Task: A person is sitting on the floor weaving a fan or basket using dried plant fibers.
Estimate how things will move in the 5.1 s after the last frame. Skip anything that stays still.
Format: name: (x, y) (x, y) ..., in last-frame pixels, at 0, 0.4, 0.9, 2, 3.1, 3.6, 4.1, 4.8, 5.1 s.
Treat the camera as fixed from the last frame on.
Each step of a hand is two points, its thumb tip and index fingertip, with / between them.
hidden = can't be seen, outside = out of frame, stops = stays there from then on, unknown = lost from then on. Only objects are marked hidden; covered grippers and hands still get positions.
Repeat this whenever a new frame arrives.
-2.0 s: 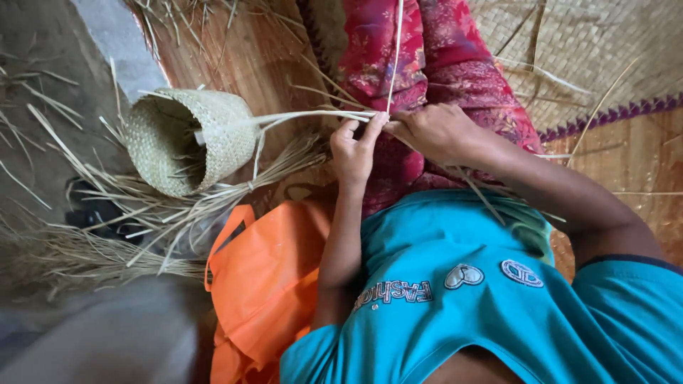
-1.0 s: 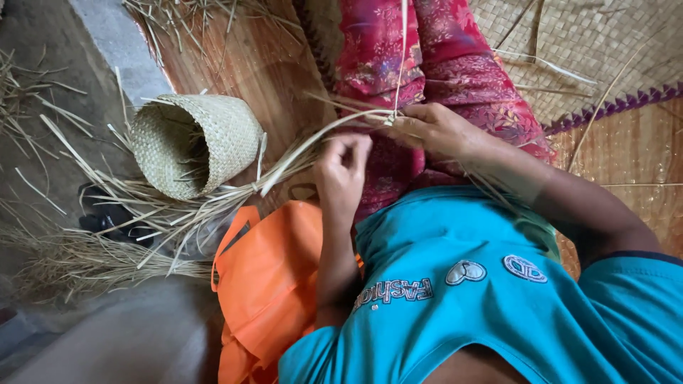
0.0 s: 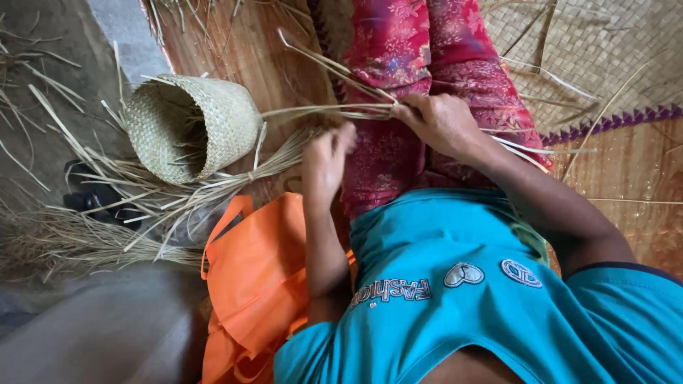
partly woven bunch of dried fiber strips: (395, 108) (378, 115) (376, 116) (360, 111) (362, 114) (363, 120) stops
left hand: (350, 122)/(348, 135) (377, 125)/(370, 122) (373, 124)/(365, 119) (358, 120)/(354, 114) (359, 110)/(358, 116) (356, 111)/(357, 117) (352, 107)/(350, 113) (347, 105)/(349, 115) (346, 103)/(349, 114)
right hand: (394, 113)/(405, 113) (381, 119)/(393, 129) (380, 124)/(391, 127) (369, 115)/(376, 112) (370, 116)/(375, 111) (375, 139)/(370, 127) (380, 161)/(366, 143) (379, 161)/(372, 149) (380, 162)/(373, 148)

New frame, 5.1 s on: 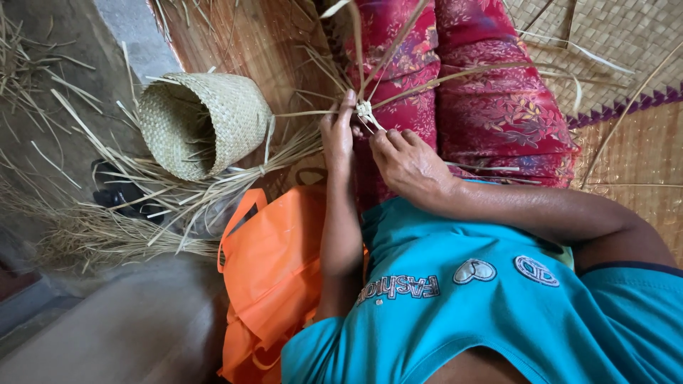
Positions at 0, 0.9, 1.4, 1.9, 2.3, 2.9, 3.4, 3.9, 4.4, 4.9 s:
partly woven bunch of dried fiber strips: (364, 111) (367, 107) (380, 100) (386, 99) (381, 109) (362, 107) (378, 104) (369, 106) (378, 99) (372, 106)
left hand: (350, 92)/(354, 103) (353, 99)/(359, 101) (338, 98)/(356, 95) (372, 115)/(370, 103) (334, 79)/(354, 72) (285, 68)/(321, 88) (275, 52)/(294, 34) (273, 33)/(295, 12) (289, 19)/outside (315, 62)/(322, 79)
right hand: (384, 152)/(377, 138) (377, 108)/(359, 65) (383, 114)/(393, 99) (393, 114)/(395, 98) (393, 122)/(388, 104) (374, 111)/(379, 129) (409, 127)/(416, 148) (553, 89)/(536, 85) outside outside

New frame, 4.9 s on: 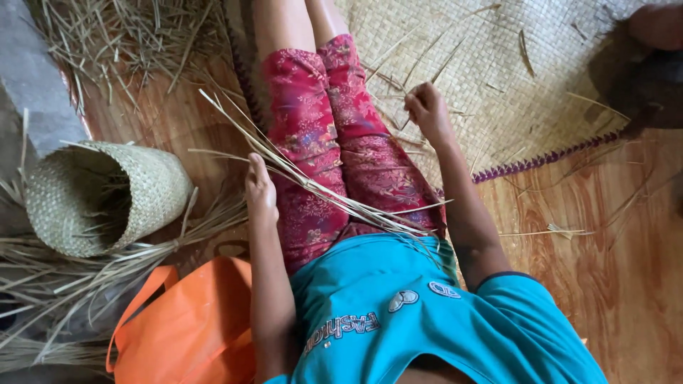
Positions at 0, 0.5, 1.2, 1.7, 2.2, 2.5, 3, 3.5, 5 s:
short dried fiber strip: (408, 119) (384, 175) (387, 161) (382, 183) (429, 130) (452, 105) hidden hidden hidden
left hand: (259, 146)/(259, 161) (357, 184)/(369, 167) (350, 184)/(353, 181) (379, 189)/(381, 182) (313, 170)/(310, 169) (253, 177)/(252, 179) (293, 179)/(295, 179) (326, 178)/(324, 182) (391, 193)/(392, 195)
right hand: (408, 97)/(409, 97) (394, 173)/(397, 167) (428, 141)/(430, 138) (379, 188)/(383, 177) (432, 175)/(430, 170) (463, 120)/(471, 120) (550, 175)/(556, 177) (471, 235)/(479, 238) (462, 141)/(468, 140)

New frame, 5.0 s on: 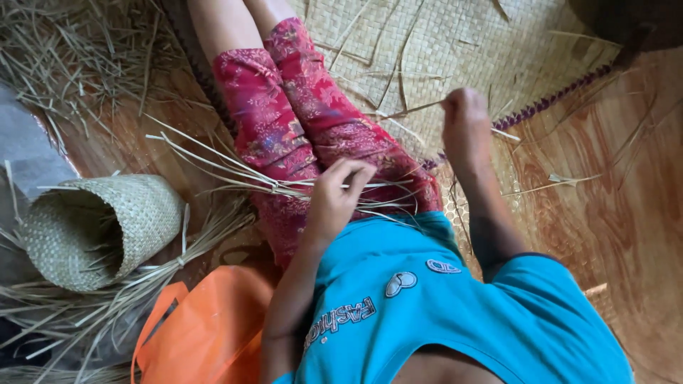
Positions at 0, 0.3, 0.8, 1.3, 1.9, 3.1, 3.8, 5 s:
partly woven bunch of dried fiber strips: (277, 188) (277, 188) (277, 188) (277, 188) (277, 188) (257, 183) (262, 178) (270, 172)
long dried fiber strip: (411, 110) (400, 117) (378, 133) (292, 134) (229, 168) (234, 236) hidden hidden
left hand: (371, 169)/(373, 171) (385, 138)/(400, 141) (347, 133)/(352, 130) (339, 143)/(336, 135) (183, 188)/(178, 185) (261, 191)/(255, 193) (265, 188)/(256, 187) (274, 178)/(270, 177)
right hand: (442, 101)/(447, 99) (449, 129)/(444, 130) (431, 138)/(433, 134) (343, 141)/(341, 134) (321, 134)/(323, 138) (264, 176)/(267, 171) (267, 169)/(269, 165) (288, 180)/(292, 171)

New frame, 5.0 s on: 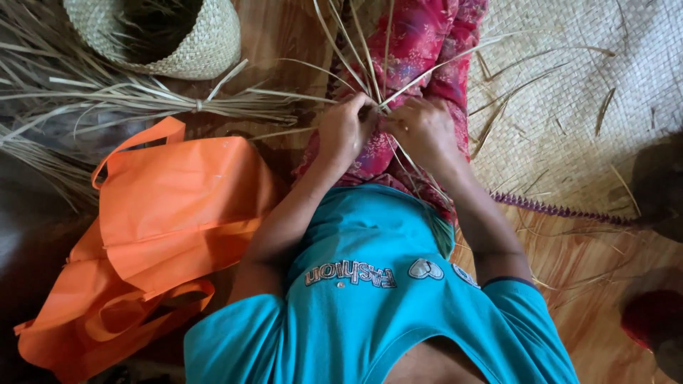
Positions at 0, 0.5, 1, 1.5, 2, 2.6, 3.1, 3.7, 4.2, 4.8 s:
left hand: (378, 114)/(375, 111) (378, 115)/(376, 111) (369, 112)/(367, 110) (369, 113)/(369, 101) (369, 108)/(366, 102) (373, 108)/(369, 103) (375, 107)/(369, 105) (372, 110)/(366, 99) (376, 110)/(371, 107) (380, 109)/(376, 108)
right hand: (383, 126)/(394, 122) (381, 123)/(390, 119) (380, 78)/(366, 71) (369, 78)/(379, 88) (374, 99)/(375, 92) (385, 123)/(374, 118) (381, 119)/(388, 116) (380, 89)/(379, 86) (384, 124)/(385, 124) (389, 108)/(399, 112)

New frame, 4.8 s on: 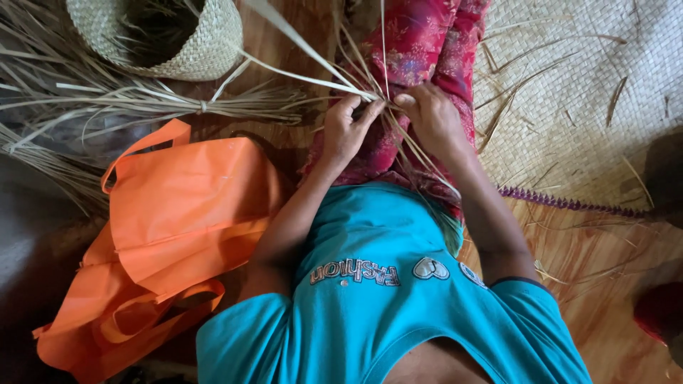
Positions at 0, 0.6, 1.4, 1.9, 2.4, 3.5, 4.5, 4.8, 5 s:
partly woven bunch of dried fiber strips: (385, 102) (385, 99) (387, 84) (392, 84) (391, 82) (386, 82) (393, 78) (386, 91) (381, 100)
left hand: (385, 104)/(381, 104) (383, 91)/(378, 101) (385, 86)/(387, 91) (390, 92)/(386, 76) (387, 96)/(386, 59) (384, 81)/(382, 81) (394, 89)/(375, 79) (401, 71)/(397, 74) (364, 28)/(366, 71)
right hand: (393, 104)/(404, 108) (390, 106)/(389, 122) (395, 93)/(384, 108) (398, 94)/(383, 100) (397, 83)/(386, 86) (392, 86)/(387, 100) (396, 86)/(388, 96) (384, 105)/(393, 98) (381, 112)/(396, 99)

